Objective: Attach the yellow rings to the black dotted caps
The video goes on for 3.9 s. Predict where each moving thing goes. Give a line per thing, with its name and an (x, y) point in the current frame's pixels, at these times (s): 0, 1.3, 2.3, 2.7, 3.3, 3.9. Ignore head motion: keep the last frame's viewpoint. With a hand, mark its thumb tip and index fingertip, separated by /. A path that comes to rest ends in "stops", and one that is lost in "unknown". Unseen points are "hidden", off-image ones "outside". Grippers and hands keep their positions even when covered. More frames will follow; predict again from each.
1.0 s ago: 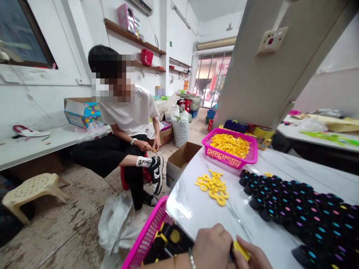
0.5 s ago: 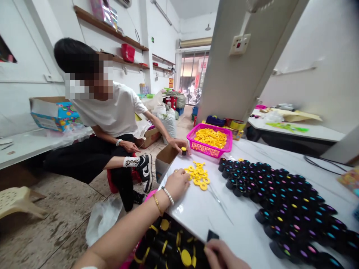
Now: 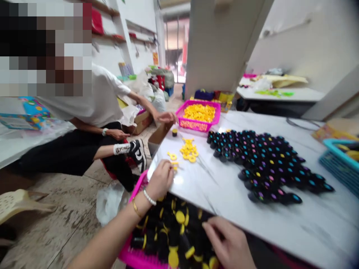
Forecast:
yellow ring with lid: (174, 166) (293, 232) (216, 189) stops
black dotted cap: hidden (258, 194) (212, 191) (211, 190) (212, 190) (213, 192)
left hand: (173, 170)/(175, 170) (267, 204)/(256, 191) (216, 197)/(217, 192) (218, 197)/(218, 193) (222, 195)/(219, 190) (217, 199)/(220, 194)

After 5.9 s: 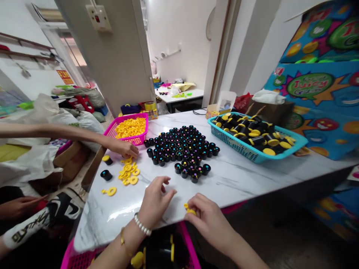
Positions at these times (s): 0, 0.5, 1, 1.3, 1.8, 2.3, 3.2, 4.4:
yellow ring with lid: (190, 211) (195, 216) (162, 203) (160, 204) (160, 205) (159, 205) (160, 206) (163, 206)
black dotted cap: (178, 168) (167, 185) (160, 206) (160, 207) (158, 209) stops
left hand: (173, 189)/(171, 180) (168, 190)/(169, 182) (163, 210)/(165, 203) (164, 211)/(164, 205) (164, 210)/(164, 206) (160, 203)/(163, 207) (165, 211)/(166, 200) (166, 213)/(164, 210)
right hand: (191, 213)/(190, 213) (195, 212)/(198, 214) (158, 197)/(165, 198) (157, 198)/(166, 198) (157, 198)/(167, 200) (157, 197)/(167, 198) (158, 203)/(165, 199) (166, 205)/(164, 203)

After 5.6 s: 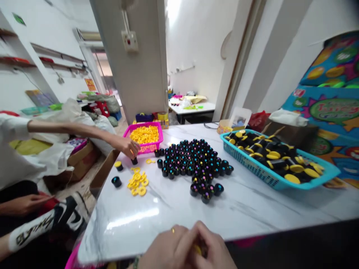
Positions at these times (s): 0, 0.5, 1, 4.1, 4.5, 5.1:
yellow ring with lid: (197, 249) hidden hidden (183, 217) (180, 217) (180, 218)
black dotted cap: (194, 190) (195, 189) (180, 209) (182, 221) (176, 222) (175, 225)
left hand: (190, 254)/(198, 233) (193, 195)/(189, 186) (176, 215)/(176, 203) (186, 222)/(186, 214) (185, 225)/(185, 219) (186, 225)/(184, 221)

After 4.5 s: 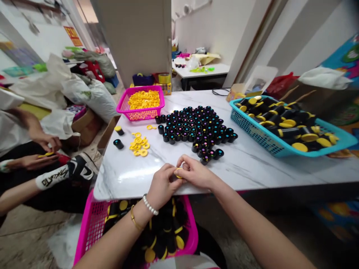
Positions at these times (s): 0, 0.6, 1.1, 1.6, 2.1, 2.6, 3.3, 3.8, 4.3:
yellow ring with lid: hidden (141, 154) (141, 154) (138, 156) (171, 178) (177, 185) (164, 173) stops
black dotted cap: hidden hidden (159, 131) (159, 131) (159, 131) (163, 169) (160, 176) stops
left hand: (183, 180)/(184, 175) (184, 180)/(182, 177) (143, 206)/(139, 200) (140, 177)/(141, 177) (163, 146)/(161, 138) (162, 172)/(162, 164) (165, 179)/(167, 175) (164, 177)/(165, 174) (165, 176)/(165, 169)
right hand: (176, 172)/(178, 169) (180, 173)/(178, 170) (166, 176)/(165, 175) (144, 158)/(142, 154) (172, 181)/(168, 180) (177, 181)/(181, 182) (159, 167)/(168, 168) stops

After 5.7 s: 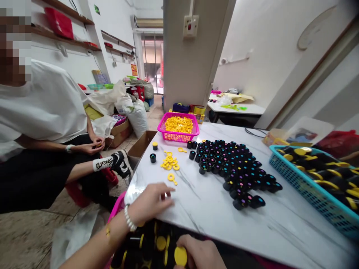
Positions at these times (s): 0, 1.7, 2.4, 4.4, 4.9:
yellow ring with lid: (171, 178) (204, 204) (189, 203) (190, 218) hidden
black dotted cap: (203, 169) (200, 175) (184, 204) (184, 222) hidden
left hand: (172, 203)/(177, 193) (201, 178)/(200, 175) (190, 209)/(190, 203) (186, 224)/(190, 220) (164, 168)/(164, 165)
right hand: (176, 268)/(177, 254) (206, 202)/(204, 197) (187, 199)/(188, 198) (186, 223)/(185, 214) unknown

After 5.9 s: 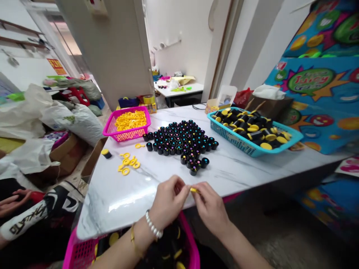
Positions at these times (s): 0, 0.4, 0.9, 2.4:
yellow ring with lid: (194, 191) (198, 181) (177, 196) (155, 191)
black dotted cap: (194, 170) (188, 172) (155, 192) (149, 196)
left hand: (189, 187)/(185, 191) (193, 177)/(188, 170) (161, 197)/(158, 189) (161, 195)/(157, 188)
right hand: (195, 193)/(189, 193) (198, 182)/(192, 177) (178, 198)/(175, 197) (158, 185)/(155, 182)

